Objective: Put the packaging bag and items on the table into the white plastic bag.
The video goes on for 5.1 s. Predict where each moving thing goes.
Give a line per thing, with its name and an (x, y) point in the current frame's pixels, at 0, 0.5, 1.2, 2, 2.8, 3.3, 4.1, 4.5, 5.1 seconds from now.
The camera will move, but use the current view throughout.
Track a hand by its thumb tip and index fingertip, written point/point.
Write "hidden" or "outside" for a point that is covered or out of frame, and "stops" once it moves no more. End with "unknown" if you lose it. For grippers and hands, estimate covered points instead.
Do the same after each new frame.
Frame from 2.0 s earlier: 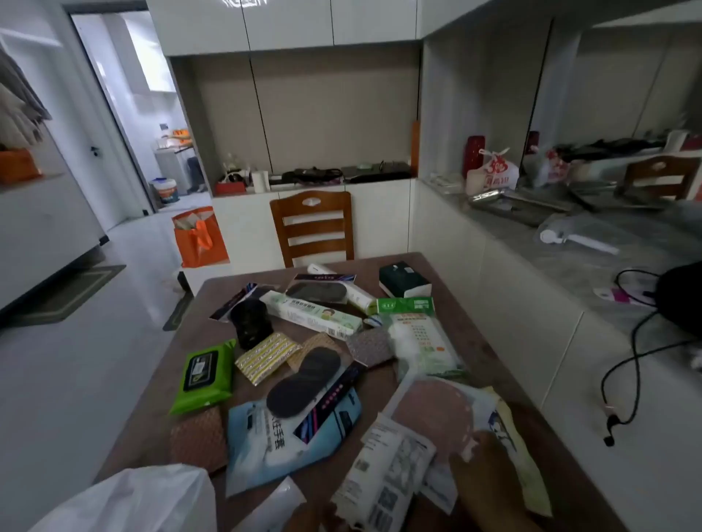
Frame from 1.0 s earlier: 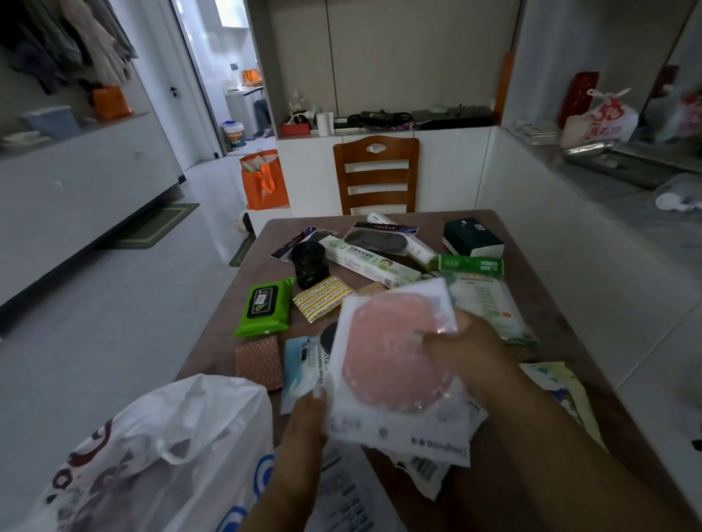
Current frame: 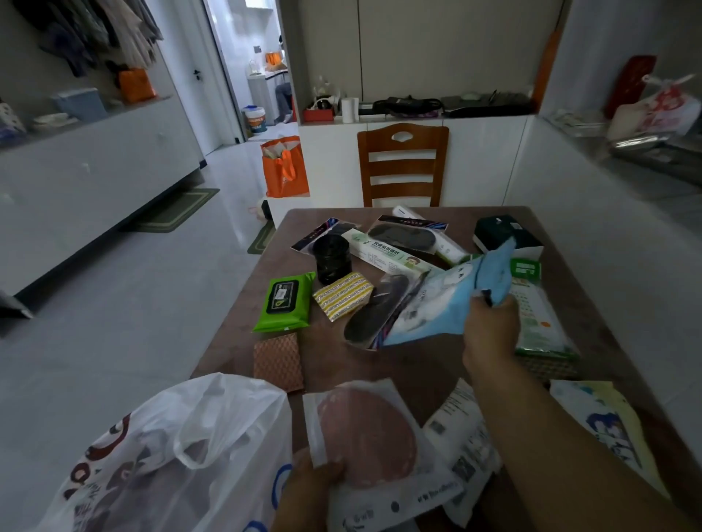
packet with pink round pad: (371, 444) (334, 447) (331, 470) (313, 459) (369, 529) (344, 482) (309, 413) (347, 464) outside
light blue glove packet: (450, 298) (407, 462) (360, 400) (385, 477) (390, 338) (322, 311) (325, 276) (354, 290) (202, 390)
flat white printed packet: outside outside outside (563, 408) (409, 441) (363, 396) (334, 335) (356, 408) (276, 521)
packaged black eye mask: (378, 310) (378, 310) (378, 310) (378, 310) (378, 310) (378, 310) (439, 262) (381, 352) (280, 431)
left hand: (358, 461)/(332, 451) (375, 457)/(369, 463) (328, 424)/(334, 406) (356, 487)/(365, 462) (385, 427)/(380, 424) (336, 383)/(337, 377) (316, 335)/(315, 342) (348, 361)/(349, 366) (153, 376)/(172, 426)
right hand: (476, 288)/(486, 290) (427, 468)/(415, 469) (378, 490)/(391, 483) (569, 354)/(580, 341) (420, 410)/(408, 399) (417, 330)/(427, 363) (455, 250)/(452, 249) (413, 354)/(409, 355) (323, 417)/(317, 430)

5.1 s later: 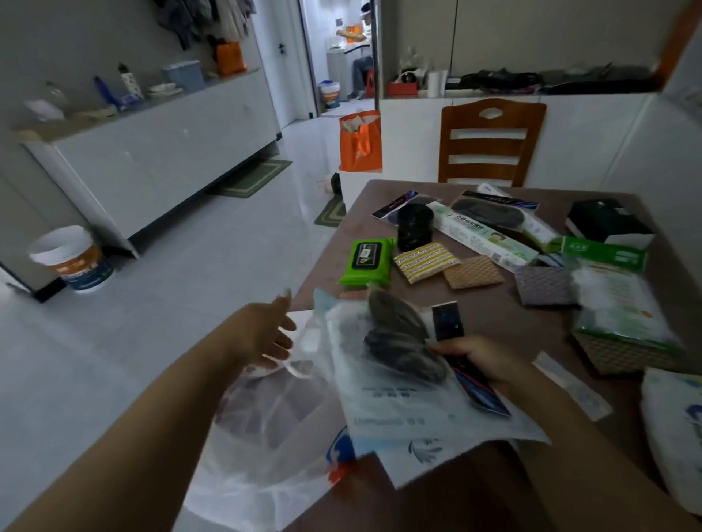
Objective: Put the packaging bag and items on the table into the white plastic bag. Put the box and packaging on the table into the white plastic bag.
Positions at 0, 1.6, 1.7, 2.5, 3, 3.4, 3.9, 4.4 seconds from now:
white plastic bag with red lettering: (274, 433) (291, 381) (288, 384) (277, 338) stops
light blue glove packet: (327, 307) (354, 339) (339, 349) hidden hidden hidden hidden hidden
flat white printed packet: (406, 400) (295, 338) (289, 335) hidden hidden hidden hidden hidden
packaged black eye mask: (404, 340) (295, 376) (320, 386) stops
packaged black eye mask: (489, 211) (489, 211) (489, 211) (489, 211) (489, 211) (489, 211) (487, 209) (484, 247)
green and white disposable glove pack: (616, 296) (616, 296) (616, 296) (616, 296) (612, 282) (569, 254) (480, 249) (505, 267)
left hand: (290, 289)/(299, 333) (247, 333)/(257, 394) (247, 334)/(257, 403) (462, 241)/(461, 288) (535, 259)/(541, 282) (530, 253)/(538, 269) (470, 256)/(469, 262) (441, 224)/(482, 245)
right hand: (422, 349)/(415, 359) (330, 346)/(343, 368) (356, 331)/(367, 352) unknown

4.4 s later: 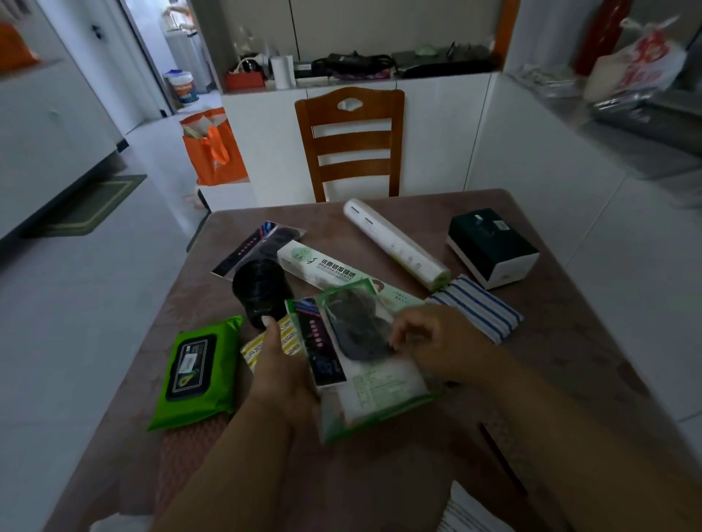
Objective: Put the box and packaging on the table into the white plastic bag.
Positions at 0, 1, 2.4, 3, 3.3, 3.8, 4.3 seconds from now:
white plastic bag with red lettering: (121, 523) (121, 523) (121, 523) (121, 523) (121, 523) (121, 523) outside
packaged black eye mask: (353, 326) (349, 289) (356, 278) (341, 370) (328, 457) outside hidden
packaged black eye mask: (259, 248) (271, 244) (253, 236) (414, 320) (434, 393) outside outside
green and white disposable glove pack: (378, 389) (345, 342) (350, 331) (411, 409) (447, 529) outside outside
left hand: (281, 311)/(349, 326) (254, 253)/(240, 255) (245, 266)/(234, 267) (397, 367)/(374, 358) (429, 487)/(406, 485) outside outside
right hand: (408, 344)/(392, 348) (348, 284)/(339, 287) (355, 274)/(351, 275) (474, 309)/(430, 321) (455, 414)/(447, 398) outside outside

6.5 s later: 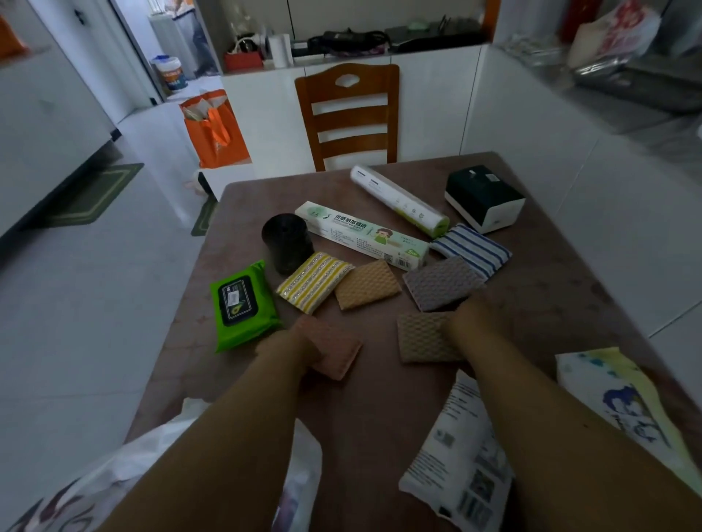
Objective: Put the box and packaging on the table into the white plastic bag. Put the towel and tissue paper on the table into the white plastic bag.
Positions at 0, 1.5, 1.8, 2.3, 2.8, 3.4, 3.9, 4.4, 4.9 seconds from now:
white plastic bag with red lettering: (121, 483) (121, 483) (121, 483) (121, 483) (121, 483) outside outside (306, 414) (324, 425)
pink scouring sponge: (329, 348) (423, 274) (454, 240) (372, 253) (203, 363) (202, 410) (341, 321) stops
olive brown scouring sponge: (428, 337) (423, 313) (457, 274) (371, 314) (233, 488) (152, 522) (306, 394) stops
gray scouring sponge: (441, 283) (453, 266) hidden hidden hidden hidden (385, 361) stops
tan scouring sponge: (366, 285) (353, 302) (362, 307) (329, 355) outside outside (209, 505) (209, 505) hidden
yellow striped sponge: (315, 282) (368, 273) (351, 275) (316, 324) outside hidden hidden hidden hidden
left hand: (320, 343)/(295, 349) (372, 276)/(358, 283) (353, 280)/(348, 284) (294, 270)/(356, 303) (82, 406)/(152, 458) outside/(63, 486) outside/(26, 496) (195, 311)/(202, 370) (307, 308)/(298, 276)
right hand: (449, 314)/(472, 304) (418, 281)/(452, 276) (464, 251)/(459, 254) (385, 290)/(370, 293) (251, 438)/(213, 463) (171, 467)/(209, 458) (262, 371)/(264, 410) (414, 295)/(455, 279) (371, 315)/(375, 275)

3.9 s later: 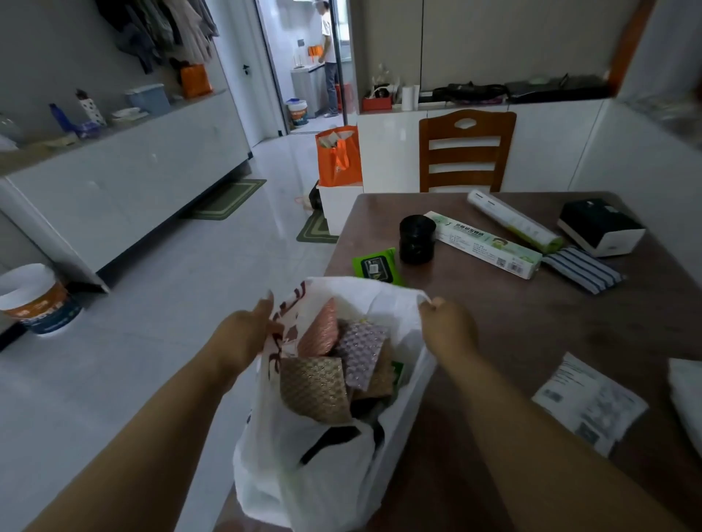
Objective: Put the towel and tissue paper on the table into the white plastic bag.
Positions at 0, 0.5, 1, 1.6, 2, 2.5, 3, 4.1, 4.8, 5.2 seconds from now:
white plastic bag with red lettering: (329, 411) (446, 340) (447, 362) (509, 331) (506, 329) (491, 328) (457, 353) (453, 343) stops
blue striped sponge: (584, 270) (584, 270) (584, 270) (578, 260) (584, 269) (577, 228) (479, 314) (470, 320) stops
white tissue pack with barcode: (589, 404) (589, 404) (589, 404) (589, 404) (589, 404) (589, 404) (589, 404) (658, 447) (671, 441) (510, 393)
yellow and white baby wipes pack: (688, 400) (688, 400) (688, 400) (688, 400) (688, 400) (688, 400) (688, 400) (688, 400) outside (595, 359)
left hand: (274, 294)/(288, 331) (411, 237)/(408, 274) (469, 256)/(450, 245) (509, 217)/(495, 245) (496, 215)/(500, 237) (464, 220)/(477, 252) (421, 269)/(446, 289) (695, 442)/(694, 444) (679, 382)/(698, 410) (515, 289)/(560, 307)
right hand: (427, 296)/(424, 323) (551, 260)/(584, 257) (504, 279)/(507, 256) (574, 279)/(596, 261) (585, 288)/(593, 289) (597, 247)/(607, 249) (535, 295)/(525, 299) (700, 360)/(697, 354) outside (605, 338)/(577, 341)

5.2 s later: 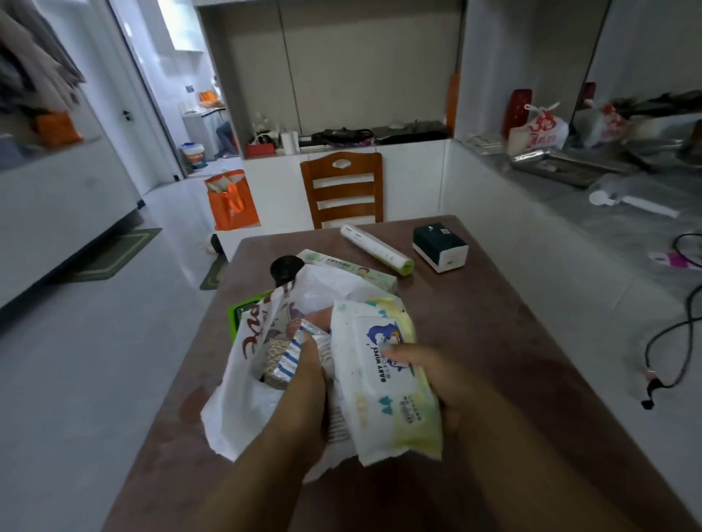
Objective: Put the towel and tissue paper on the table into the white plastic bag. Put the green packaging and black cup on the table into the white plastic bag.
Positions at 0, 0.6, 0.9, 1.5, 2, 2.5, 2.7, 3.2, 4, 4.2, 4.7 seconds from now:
white plastic bag with red lettering: (269, 378) (269, 378) (291, 394) (306, 363) (321, 362) (323, 372) (316, 371) (316, 371) (309, 381) (305, 384) (305, 368)
white tissue pack with barcode: (331, 422) (318, 364) (296, 362) (281, 363) (281, 363) (281, 363) (281, 363) (281, 363) (281, 363) (281, 363) hidden
yellow and white baby wipes pack: (386, 375) (285, 349) (262, 350) (278, 339) (278, 344) (269, 326) (269, 326) (269, 326) (269, 326) (269, 326) hidden
bright green wipes pack: (246, 313) (246, 313) (246, 313) (246, 313) (246, 313) (246, 313) (247, 312) (250, 309) (284, 251) (292, 297) (330, 327)
left hand: (315, 327)/(361, 334) (260, 342)/(247, 368) (242, 336)/(246, 374) (196, 294)/(234, 314) (215, 313)/(246, 329) (219, 292)/(248, 359) (201, 256)/(245, 292) (270, 308)/(245, 323) (279, 253)/(283, 254) (290, 294)/(289, 304) (323, 339)/(311, 311)
right hand: (376, 359)/(365, 364) (298, 334)/(329, 316) (319, 333)/(333, 321) (367, 253)/(370, 261) (243, 380)/(247, 399) (264, 317)/(253, 330) (269, 263)/(276, 265) (266, 265)/(276, 280) (327, 305)/(343, 307) (355, 308)/(364, 313) (370, 192)/(334, 219)

